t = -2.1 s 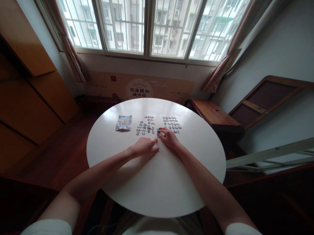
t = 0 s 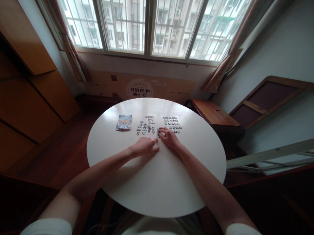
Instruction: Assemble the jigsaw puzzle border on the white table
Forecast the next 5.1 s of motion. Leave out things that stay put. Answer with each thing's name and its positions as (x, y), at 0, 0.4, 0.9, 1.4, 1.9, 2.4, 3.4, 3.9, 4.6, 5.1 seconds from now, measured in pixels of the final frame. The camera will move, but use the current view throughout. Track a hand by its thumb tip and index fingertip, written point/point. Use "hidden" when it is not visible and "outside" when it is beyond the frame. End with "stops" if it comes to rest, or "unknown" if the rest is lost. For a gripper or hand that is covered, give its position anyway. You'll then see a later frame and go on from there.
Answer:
right hand: (160, 134)/(157, 132) (160, 134)/(157, 132) (160, 134)/(157, 132) (162, 133)/(157, 132) (164, 133)/(157, 129) (162, 133)/(158, 129) (162, 131)/(158, 128) (153, 118)/(152, 116) (149, 120)/(149, 120) (148, 120)/(149, 120)

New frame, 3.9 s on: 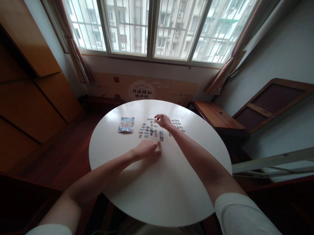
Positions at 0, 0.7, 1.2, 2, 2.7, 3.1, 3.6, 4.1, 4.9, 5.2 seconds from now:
small jigsaw piece: (152, 121) (151, 123) (151, 122) (162, 129) (165, 142) (164, 143) (163, 142) stops
right hand: (156, 121)/(154, 119) (151, 122)/(151, 122) (150, 122)/(151, 122) (162, 131)/(161, 129) (166, 142)/(168, 143) (166, 143)/(166, 143) (164, 142)/(163, 142) (164, 142)/(163, 142) (165, 142)/(162, 143) (167, 140)/(163, 140)

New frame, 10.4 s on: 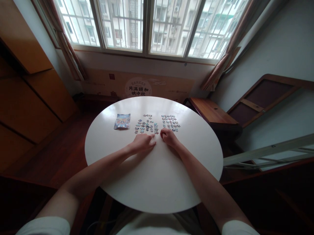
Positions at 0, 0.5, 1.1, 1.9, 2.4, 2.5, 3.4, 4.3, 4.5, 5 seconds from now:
small jigsaw piece: (139, 123) (139, 123) (139, 123) (139, 123) (139, 123) (138, 123) (135, 122) (154, 133) stops
left hand: (155, 143)/(154, 136) (155, 143)/(154, 136) (155, 143)/(154, 136) (153, 135)/(151, 131) (136, 123)/(141, 123) (136, 124)/(140, 124) (135, 123)/(135, 122) (157, 134)/(154, 134) (156, 134)/(155, 134) (154, 137)/(156, 136)

